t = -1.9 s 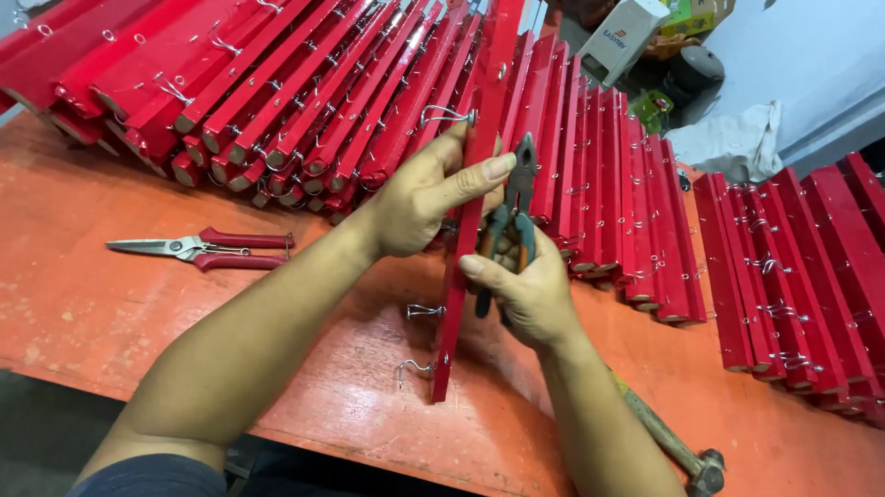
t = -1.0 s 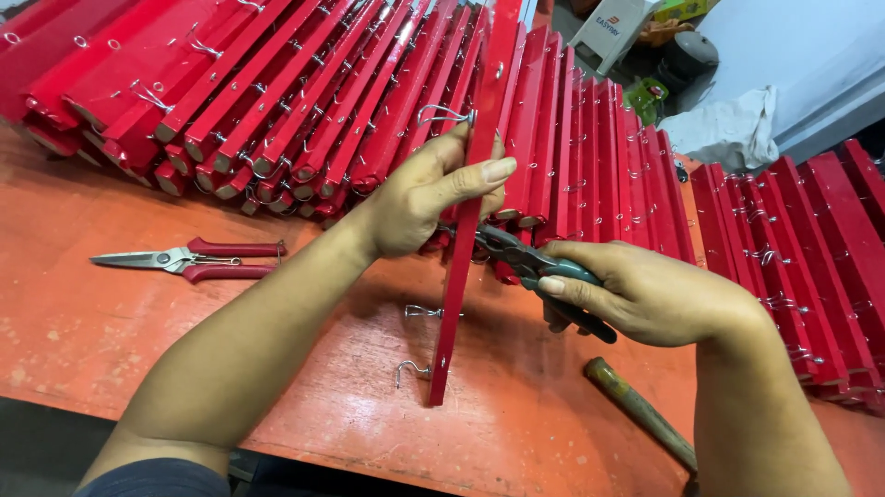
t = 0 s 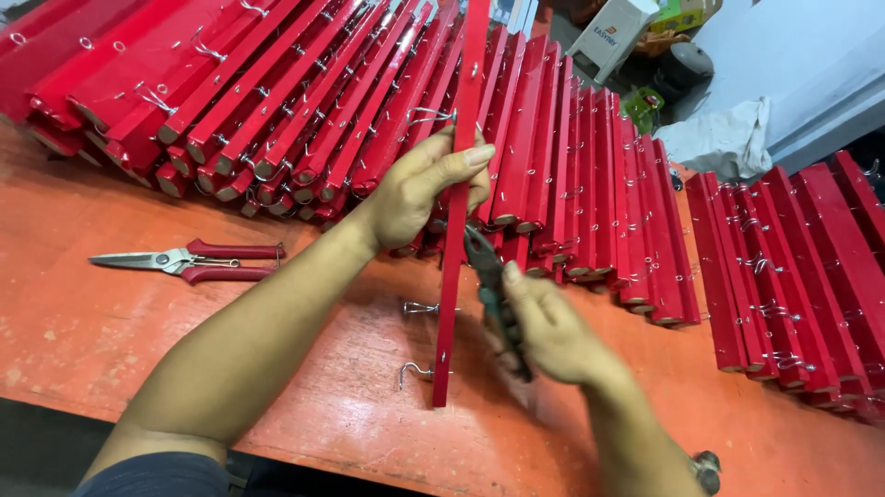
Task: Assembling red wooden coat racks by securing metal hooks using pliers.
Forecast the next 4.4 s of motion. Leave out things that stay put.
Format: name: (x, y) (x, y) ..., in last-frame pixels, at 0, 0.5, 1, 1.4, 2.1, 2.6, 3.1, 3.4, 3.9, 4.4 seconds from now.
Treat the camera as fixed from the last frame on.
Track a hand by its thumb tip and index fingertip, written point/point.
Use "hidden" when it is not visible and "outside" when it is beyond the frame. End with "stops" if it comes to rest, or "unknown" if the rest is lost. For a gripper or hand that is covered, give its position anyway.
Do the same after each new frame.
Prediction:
pliers with dark teal handles: (492, 290) (486, 283) (507, 273) (554, 261) (578, 245) (541, 313) (506, 307) (464, 311) (436, 322) (508, 352)
red wooden coat rack with hooks: (458, 207) (465, 207) (465, 230) (489, 230) (516, 256) (548, 277) (463, 349) (435, 358) (396, 367) (402, 386)
left hand: (485, 149)/(484, 193) (483, 143)/(485, 164) (474, 133)/(487, 119) (465, 176)/(451, 159) (482, 252)/(472, 242) (498, 466)/(505, 482) (467, 286)/(469, 234) (452, 318)/(457, 260) (412, 333)/(417, 282) (426, 364)/(435, 314)
right hand: (499, 269)/(484, 338) (471, 289)/(469, 326) (479, 315)/(482, 280) (551, 268)/(509, 276) (553, 266)/(527, 273) (569, 262)/(529, 255) (475, 331)/(462, 307) (425, 363)/(434, 333) (403, 379)/(417, 361) (516, 375)/(522, 397)

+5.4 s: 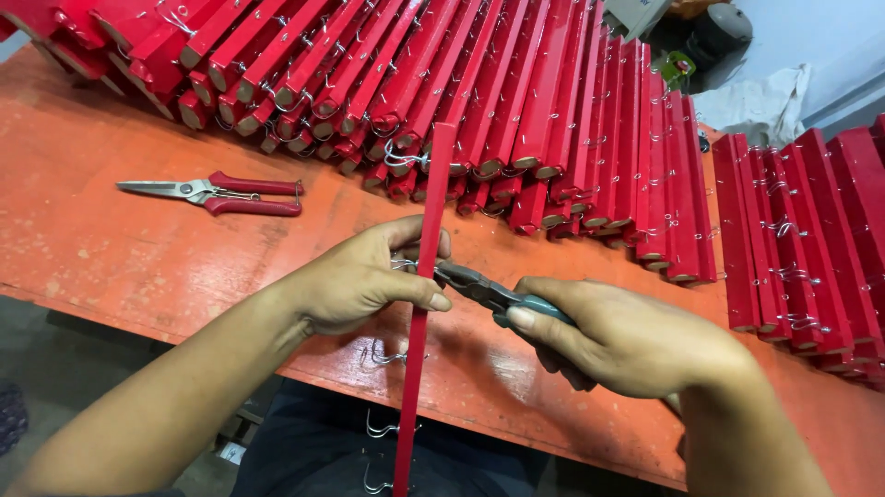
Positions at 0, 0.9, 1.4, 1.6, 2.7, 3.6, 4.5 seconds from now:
pliers with dark teal handles: (509, 302) (465, 332) (490, 305) (489, 307) (479, 317) (465, 325) (488, 328)
red wooden coat rack with hooks: (418, 331) (418, 327) (446, 338) (446, 345) (443, 342) (433, 343) (428, 355)
left hand: (444, 308)/(445, 257) (448, 279)/(447, 247) (469, 237)/(445, 181) (446, 162)/(459, 148) (469, 184)/(424, 202) (452, 189)/(494, 163) (483, 260)/(475, 207)
right hand: (512, 316)/(545, 346) (469, 344)/(438, 342) (450, 355)/(458, 312) (446, 359)/(456, 323) (427, 372)/(438, 341) (419, 385)/(434, 352) (487, 353)/(467, 349)

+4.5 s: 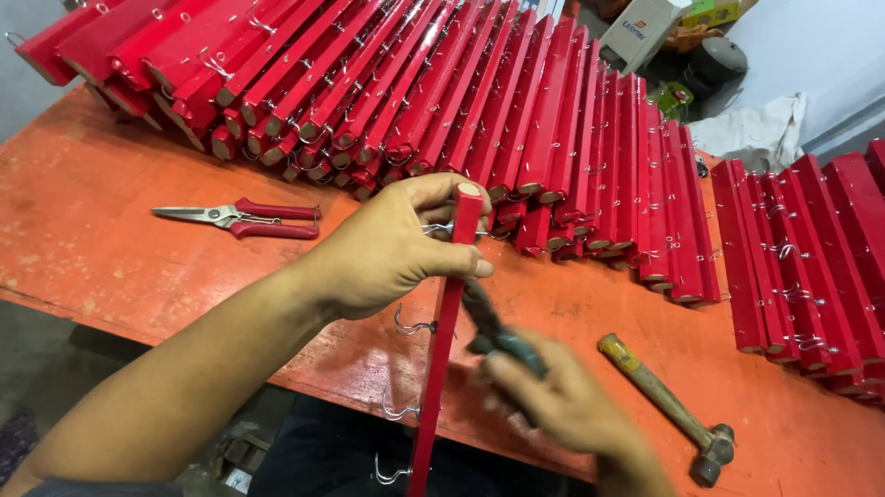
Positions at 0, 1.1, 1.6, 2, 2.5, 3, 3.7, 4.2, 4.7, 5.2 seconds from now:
pliers with dark teal handles: (495, 338) (511, 292) (478, 303) (456, 365) (536, 288) (575, 194) (383, 18) (301, 9) (287, 8) (287, 12)
red wooden coat rack with hooks: (438, 359) (429, 356) (420, 356) (420, 336) (454, 279) (466, 221) outside outside outside outside
left hand: (489, 271)/(482, 222) (469, 254)/(471, 203) (468, 230)/(471, 185) (447, 186)/(442, 141) (356, 165)/(371, 106) (393, 243)/(385, 206) (289, 46)/(270, 43) (236, 2)/(212, 2) (235, 16)/outside (220, 17)/(227, 9)
right hand: (494, 362)/(475, 360) (531, 275)/(506, 325) (480, 313)/(446, 316) (427, 412)/(434, 392) (506, 348)/(532, 334) (574, 222)/(583, 209) (350, 64)/(361, 56) (273, 47)/(286, 49) (265, 41)/(282, 49) (266, 45)/(282, 51)

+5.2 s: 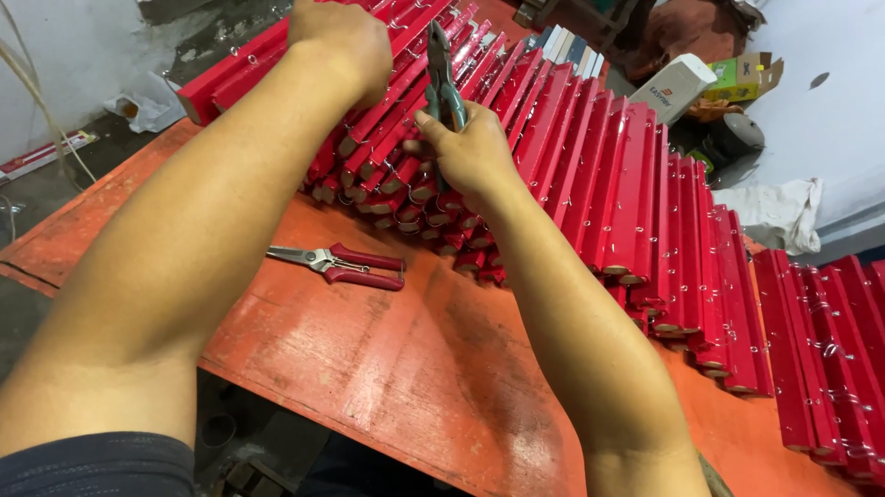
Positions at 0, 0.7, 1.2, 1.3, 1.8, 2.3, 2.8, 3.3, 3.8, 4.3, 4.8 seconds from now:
pliers with dark teal handles: (441, 91) (566, 137) (849, 321) outside outside outside outside outside outside outside (849, 273)
red wooden coat rack with hooks: (404, 30) hidden hidden hidden hidden hidden hidden hidden hidden (416, 54) (416, 54)
red wooden coat rack with hooks: hidden outside outside outside outside outside outside outside (852, 293) (777, 297) (750, 254)
left hand: (360, 77)/(362, 68) (535, 99)/(535, 51) (846, 295)/(855, 250) outside outside outside outside outside (858, 344)/(852, 348) (707, 360)/(738, 355) (773, 218)/(810, 153)
right hand: (415, 116)/(427, 122) (544, 170)/(543, 173) (806, 336)/(813, 349) (853, 376)/(857, 386) outside outside outside outside outside outside/(874, 290) (765, 276)/(762, 259)

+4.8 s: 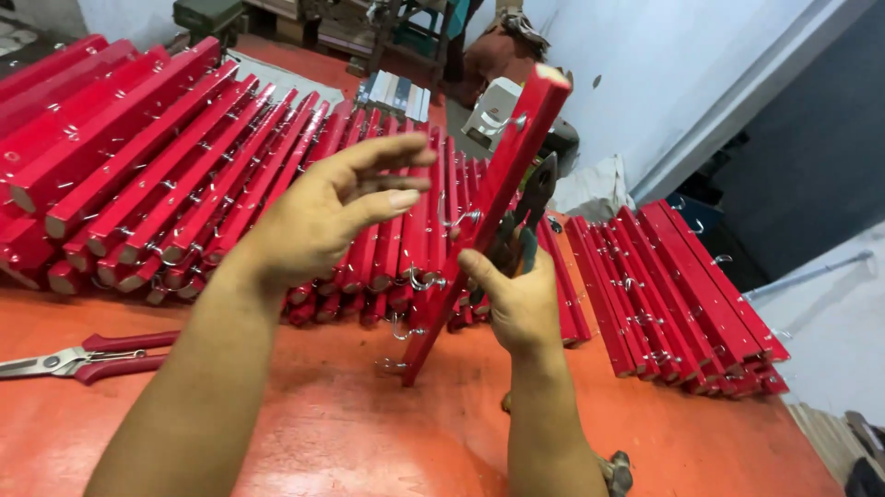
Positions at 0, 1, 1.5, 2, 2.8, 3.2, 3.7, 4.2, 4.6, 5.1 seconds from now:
pliers with dark teal handles: (523, 228) (470, 263) (457, 277) (453, 261) (491, 205) (468, 220) (497, 235) (493, 251) (520, 231) (579, 232)
red wooden coat rack with hooks: (480, 232) (418, 229) (399, 238) (395, 227) (393, 237) (386, 253) (449, 248) (457, 247) (449, 247) (453, 255)
left hand: (406, 200)/(426, 138) (397, 199)/(427, 127) (424, 237)/(440, 148) (425, 223)/(429, 138) (423, 210)/(406, 167) (395, 176)/(402, 106) (426, 38)/(516, 89) (533, 196)/(537, 130) (515, 208)/(520, 141) (502, 219)/(528, 165)
right hand: (462, 250)/(470, 235) (400, 301)/(429, 261) (392, 316)/(412, 279) (398, 305)/(425, 282) (531, 234)/(500, 184) (431, 316)/(432, 244) (433, 284)/(456, 273) (429, 290)/(466, 281) (509, 251)/(492, 269) (603, 269)/(566, 227)

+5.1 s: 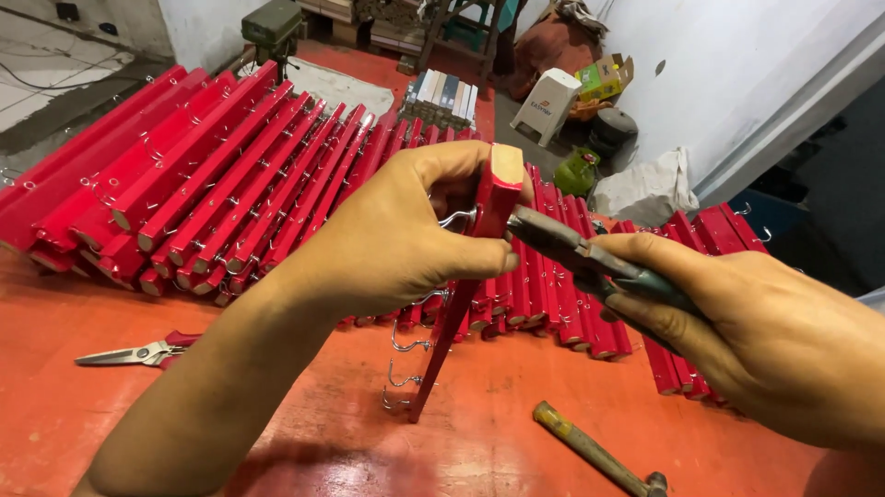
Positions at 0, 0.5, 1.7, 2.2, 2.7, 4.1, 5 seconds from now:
pliers with dark teal handles: (595, 262) (585, 248) (548, 266) (563, 242) (543, 247) (535, 253) (544, 265)
red wooden coat rack with hooks: (463, 287) (451, 284) (492, 264) (514, 253) (500, 244) (493, 241) (471, 232)
left hand: (507, 259)/(532, 209) (504, 247)/(521, 194) (574, 199)/(575, 156) (563, 188)/(551, 114) (479, 206)/(495, 224) (497, 272)/(505, 210) (494, 258)/(497, 204)
right hand: (617, 302)/(584, 255) (604, 285)/(574, 231) (543, 275)/(512, 269) (497, 281)/(526, 259) (484, 279)/(502, 243) (484, 272)/(499, 247) (548, 292)/(532, 267)

